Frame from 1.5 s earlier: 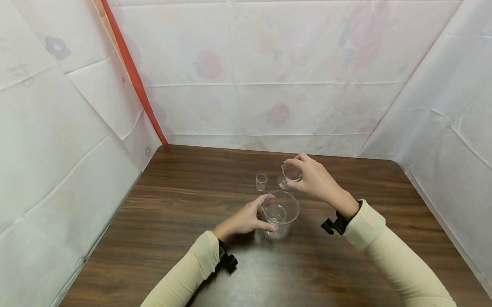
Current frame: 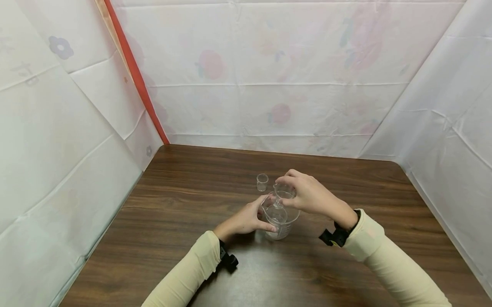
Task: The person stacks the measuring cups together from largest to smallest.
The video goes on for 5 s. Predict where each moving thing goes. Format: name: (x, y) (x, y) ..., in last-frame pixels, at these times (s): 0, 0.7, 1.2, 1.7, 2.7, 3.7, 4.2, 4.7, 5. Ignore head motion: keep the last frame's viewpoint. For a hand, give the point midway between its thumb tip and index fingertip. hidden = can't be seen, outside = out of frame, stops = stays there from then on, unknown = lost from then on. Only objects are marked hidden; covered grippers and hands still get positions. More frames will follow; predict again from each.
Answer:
small clear measuring beaker: (282, 194) (281, 201) (280, 206) (278, 211) (277, 216) (277, 219) stops
right hand: (272, 193) (271, 199) (269, 206) (266, 212) stops

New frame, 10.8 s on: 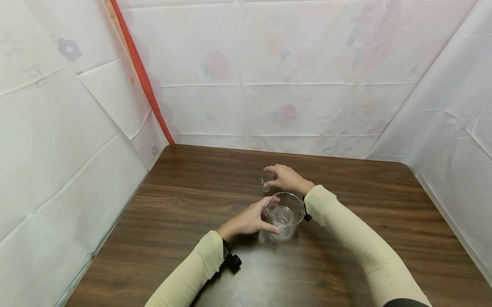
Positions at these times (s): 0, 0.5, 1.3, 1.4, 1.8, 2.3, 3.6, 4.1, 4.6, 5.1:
tiny clear measuring beaker: (266, 183) (267, 183) (269, 182) (270, 182) (272, 183) (272, 182) (276, 183) (277, 182) (278, 179) (280, 176)
right hand: (258, 179) (257, 180) (260, 181) (261, 181) (260, 182) (263, 181) (266, 182) (268, 181) (268, 178) (269, 174)

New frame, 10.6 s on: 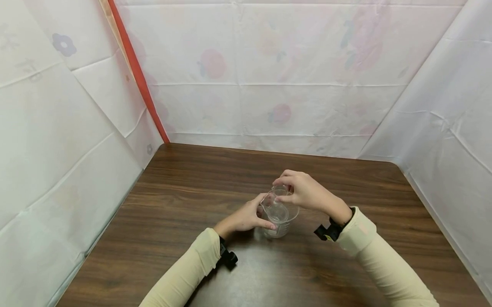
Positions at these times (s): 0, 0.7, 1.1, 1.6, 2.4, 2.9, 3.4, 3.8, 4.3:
tiny clear measuring beaker: (279, 193) (279, 199) (279, 202) (278, 203) (277, 209) (276, 212) (275, 214) stops
right hand: (269, 195) (267, 201) (267, 203) (266, 204) (266, 211) stops

